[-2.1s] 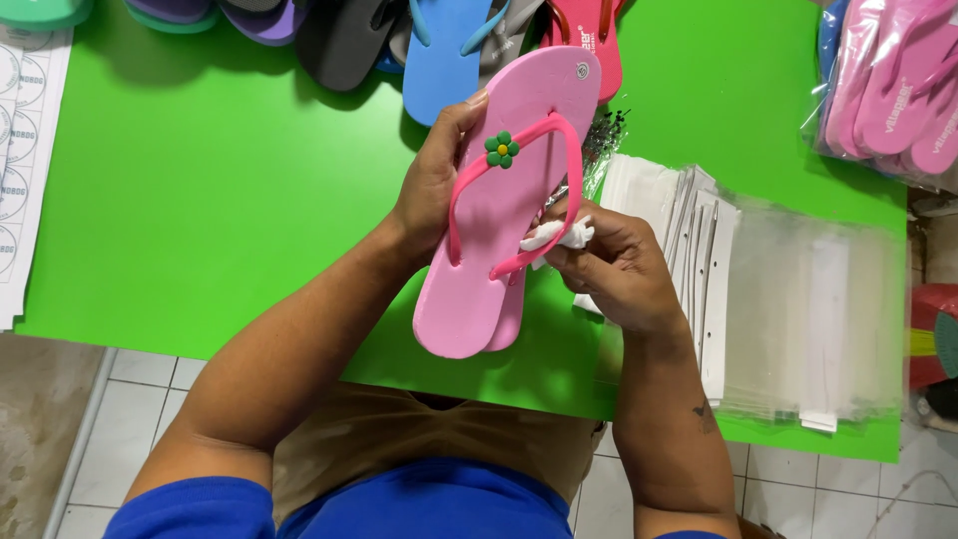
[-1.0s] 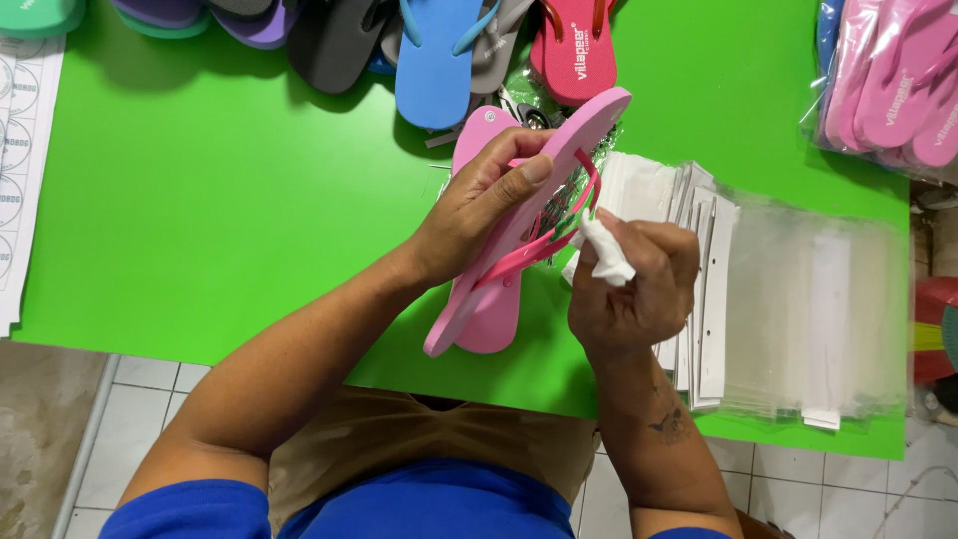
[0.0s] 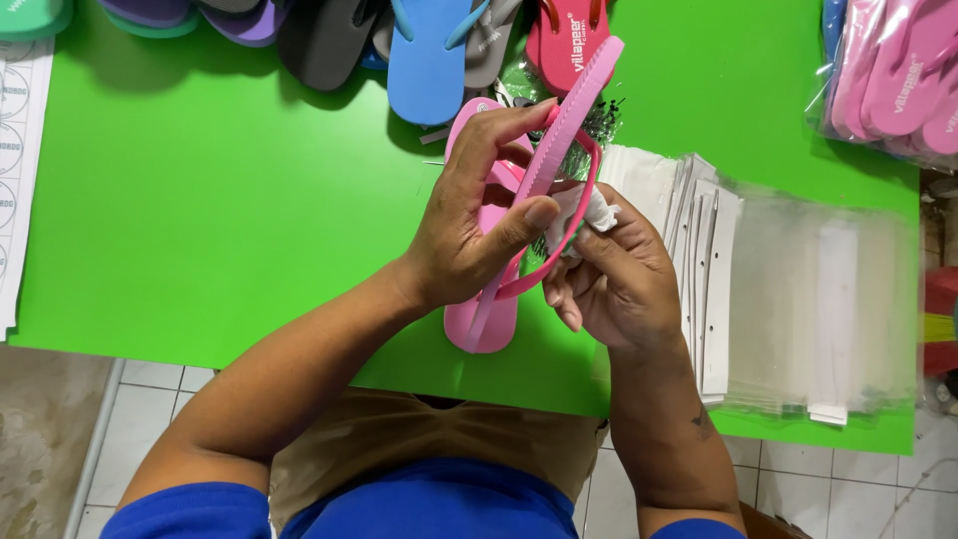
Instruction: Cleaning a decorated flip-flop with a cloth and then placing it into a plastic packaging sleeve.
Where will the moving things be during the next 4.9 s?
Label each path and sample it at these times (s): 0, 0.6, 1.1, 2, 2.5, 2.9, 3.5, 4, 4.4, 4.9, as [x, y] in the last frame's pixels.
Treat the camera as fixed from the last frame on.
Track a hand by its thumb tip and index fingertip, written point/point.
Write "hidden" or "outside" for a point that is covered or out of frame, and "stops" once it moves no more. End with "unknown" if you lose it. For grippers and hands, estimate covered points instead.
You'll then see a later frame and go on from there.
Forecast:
pink flip-flop with green flower: [536, 192] [528, 192] [523, 189] [520, 190] [518, 181] [520, 191] [520, 207] stops
crumpled white cloth: [578, 213] [563, 214] [525, 257] [594, 213] [610, 201] [649, 176] [625, 95] [610, 97] [691, 66] [671, 63]
left hand: [544, 201]/[550, 109] [535, 181]/[545, 106] [518, 158]/[535, 108] [518, 106]/[542, 151] [548, 144]/[549, 143] [552, 155]/[546, 147] [540, 167]/[553, 170] [543, 167]/[562, 166] [528, 158]/[551, 158] [533, 192]/[544, 168]
right hand: [577, 232]/[559, 201] [563, 223]/[546, 223] [513, 265]/[503, 257] [575, 218]/[580, 205] [592, 202]/[600, 197] [655, 175]/[667, 162] [613, 79]/[661, 51] [591, 79]/[635, 70] [667, 40]/[709, 45] [645, 57]/[692, 48]

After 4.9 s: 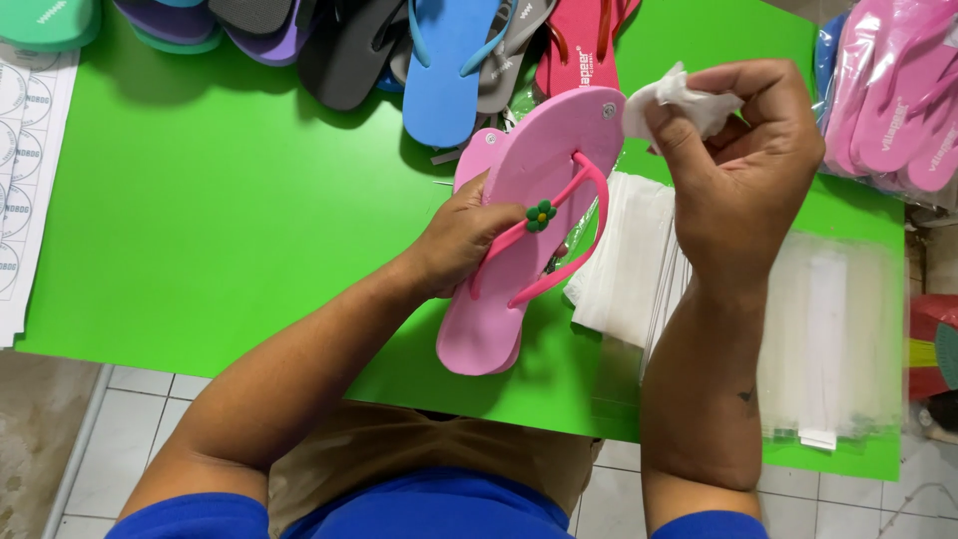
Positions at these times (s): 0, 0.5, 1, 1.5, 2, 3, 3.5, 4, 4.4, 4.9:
pink flip-flop with green flower: [528, 231] [521, 258] [522, 246] [526, 222] [520, 215] [515, 207] [501, 185] [495, 170] [496, 156] [482, 145]
crumpled white cloth: [678, 105] [562, 181] [613, 144] [630, 131] [608, 141] [592, 147] [618, 135] [504, 176] [526, 177] [489, 245]
left hand: [543, 217]/[553, 194] [530, 247]/[554, 236] [535, 236]/[557, 212] [532, 203]/[544, 183] [491, 124]/[553, 134] [475, 117]/[542, 116] [452, 117]/[531, 112] [451, 106]/[514, 101] [444, 97]/[496, 72] [418, 82]/[487, 55]
right hand: [654, 98]/[699, 93] [537, 191]/[543, 169] [574, 151]/[598, 125] [583, 141]/[610, 117] [569, 141]/[602, 131] [564, 147]/[598, 137] [597, 138]/[618, 116] [497, 173]/[513, 162] [519, 174]/[524, 154] [486, 250]/[485, 236]

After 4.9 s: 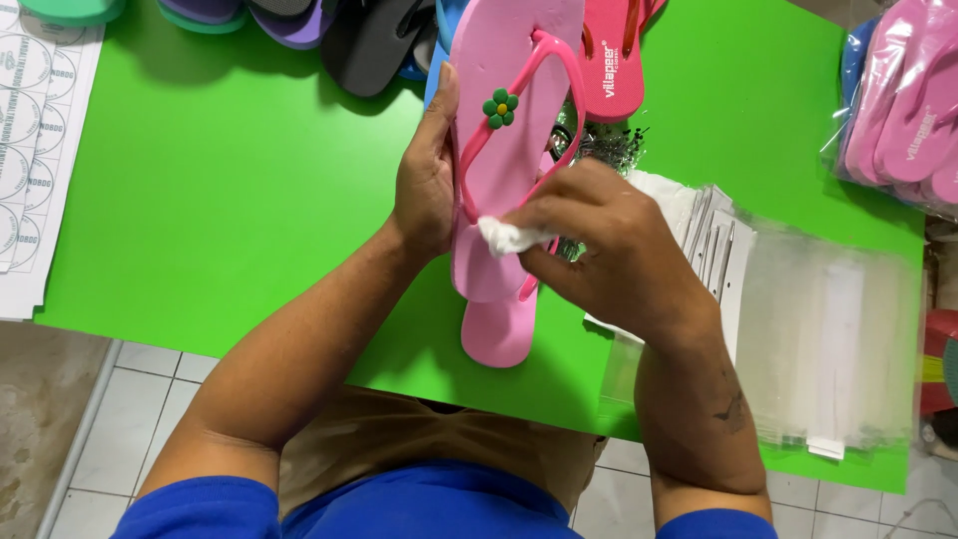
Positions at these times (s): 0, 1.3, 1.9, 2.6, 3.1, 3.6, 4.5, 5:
pink flip-flop with green flower: [509, 135] [477, 110] [480, 111] [490, 114] [495, 107] [526, 132] [555, 151] [580, 193]
crumpled white cloth: [512, 237] [538, 211] [526, 243] [527, 251] [552, 265] [565, 247] [611, 200] [693, 190]
left hand: [448, 67]/[519, 43] [409, 74]/[512, 63] [412, 80]/[495, 60] [428, 80]/[507, 56] [402, 63]/[510, 33] [557, 139]/[550, 108] [532, 201]/[543, 176] [562, 243]/[592, 202]
right hand: [508, 241]/[508, 227] [536, 209]/[538, 198] [530, 252]/[527, 235] [527, 249]/[528, 233] [552, 272]/[542, 245] [561, 246]/[550, 234] [594, 206]/[608, 195] [682, 180]/[692, 202]

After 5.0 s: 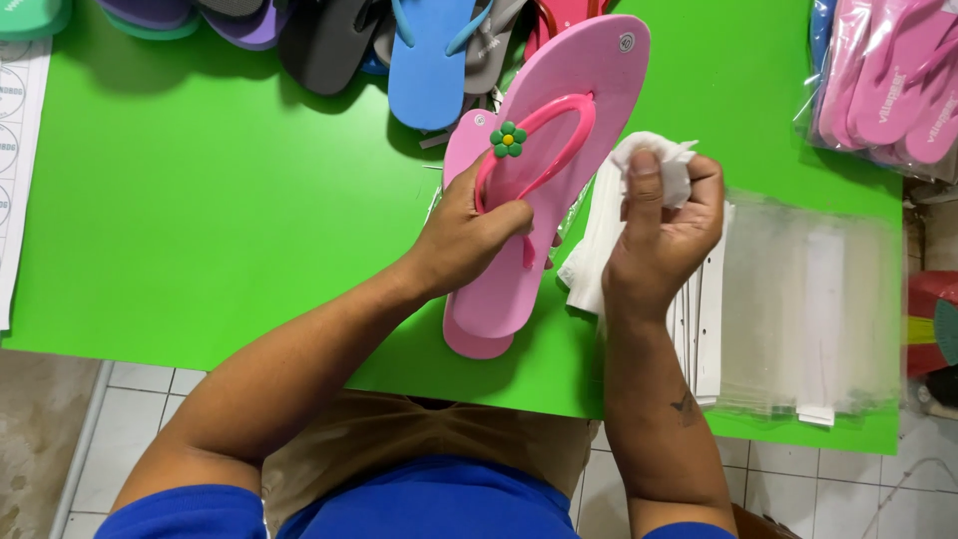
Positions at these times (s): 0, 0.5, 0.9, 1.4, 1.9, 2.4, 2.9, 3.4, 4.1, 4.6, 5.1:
pink flip-flop with green flower: [542, 177] [546, 209] [545, 201] [540, 172] [543, 175] [548, 191] [465, 117] [506, 147] [548, 215] [537, 173] [486, 126]
crumpled white cloth: [656, 166] [651, 164] [604, 185] [586, 191] [612, 181] [674, 160] [517, 263] [649, 172] [705, 153] [630, 170] [552, 213]
left hand: [528, 229]/[555, 185] [535, 248]/[568, 200] [527, 241]/[555, 194] [526, 216]/[543, 170] [539, 228]/[559, 182] [530, 238]/[553, 202] [493, 144]/[476, 112] [542, 161]/[515, 128] [547, 221]/[552, 159] [545, 198]/[539, 146] [497, 129]/[479, 89]
right hand: [643, 156]/[656, 178] [633, 148]/[659, 167] [570, 171]/[604, 188] [566, 186]/[600, 192] [590, 167]/[624, 183] [659, 141]/[683, 162] [492, 264]/[516, 254] [628, 164]/[644, 172] [679, 150]/[692, 149] [609, 169]/[634, 161] [553, 223]/[547, 196]

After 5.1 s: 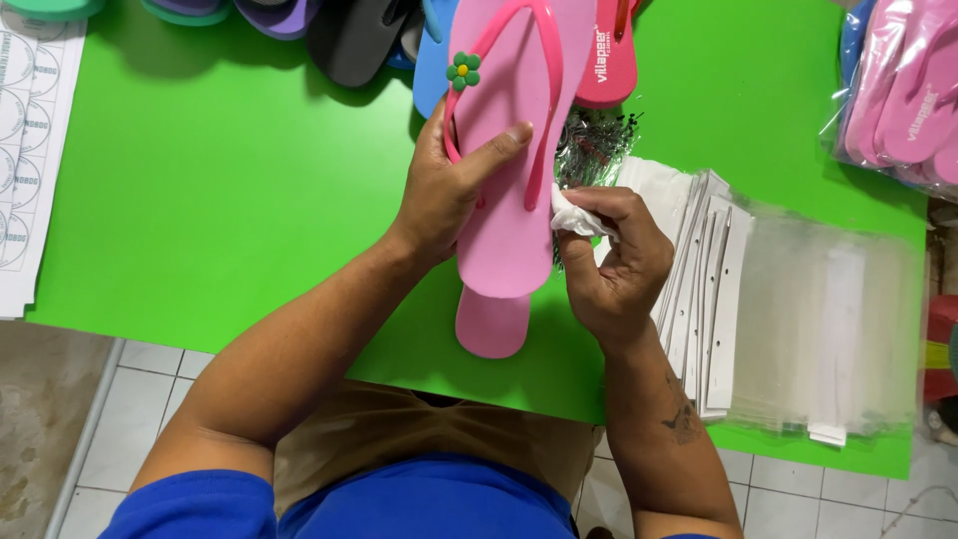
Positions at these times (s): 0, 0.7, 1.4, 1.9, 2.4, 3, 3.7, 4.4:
pink flip-flop with green flower: [515, 126] [452, 95] [453, 95] [521, 128] [530, 214] [532, 134] [456, 77] [553, 281]
crumpled white cloth: [576, 216] [592, 223] [534, 255] [689, 180] [700, 152] [578, 193] [593, 200] [717, 156]
left hand: [526, 129]/[509, 88] [448, 72]/[419, 33] [449, 73]/[418, 39] [524, 147]/[521, 81] [514, 232]/[553, 125] [534, 148]/[497, 43] [487, 87]/[386, 10] [497, 94]/[580, 172]
right hand: [577, 226]/[572, 199] [579, 226]/[588, 208] [500, 253]/[524, 250] [662, 167]/[693, 179] [690, 153]/[684, 151] [565, 198]/[572, 179] [572, 200]/[581, 202] [679, 167]/[702, 151]

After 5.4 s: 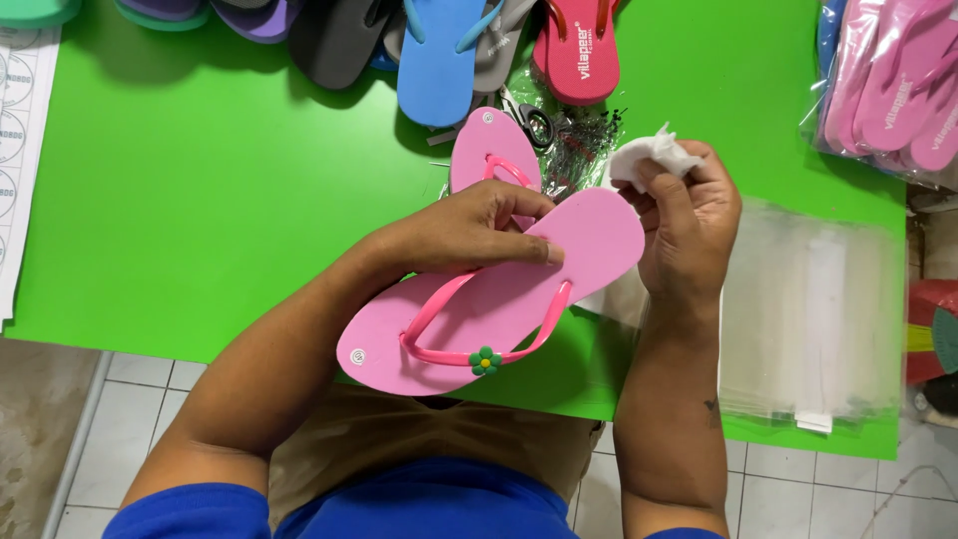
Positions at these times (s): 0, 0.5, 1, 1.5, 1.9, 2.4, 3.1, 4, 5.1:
pink flip-flop with green flower: [488, 296] [479, 289] [493, 254] [499, 241] [501, 235] [486, 206] [455, 137] [432, 93] [574, 159]
crumpled white cloth: [653, 157] [625, 176] [652, 157] [638, 167] [622, 175] [575, 214] [575, 218] [595, 199] [708, 157]
left hand: [551, 255]/[577, 248] [543, 238]/[564, 236] [544, 200]/[554, 188] [536, 172]/[540, 162] [536, 161]/[531, 154] [506, 121]/[507, 130] [399, 53]/[402, 51] [356, 49]/[334, 40] [384, 80]/[491, 85]
right hand: [646, 169]/[658, 161] [631, 179]/[618, 167] [655, 166]/[655, 159] [615, 167]/[627, 174] [595, 174]/[613, 175] [551, 210]/[572, 197] [552, 217]/[568, 207] [572, 198]/[595, 196] [686, 149]/[692, 151]

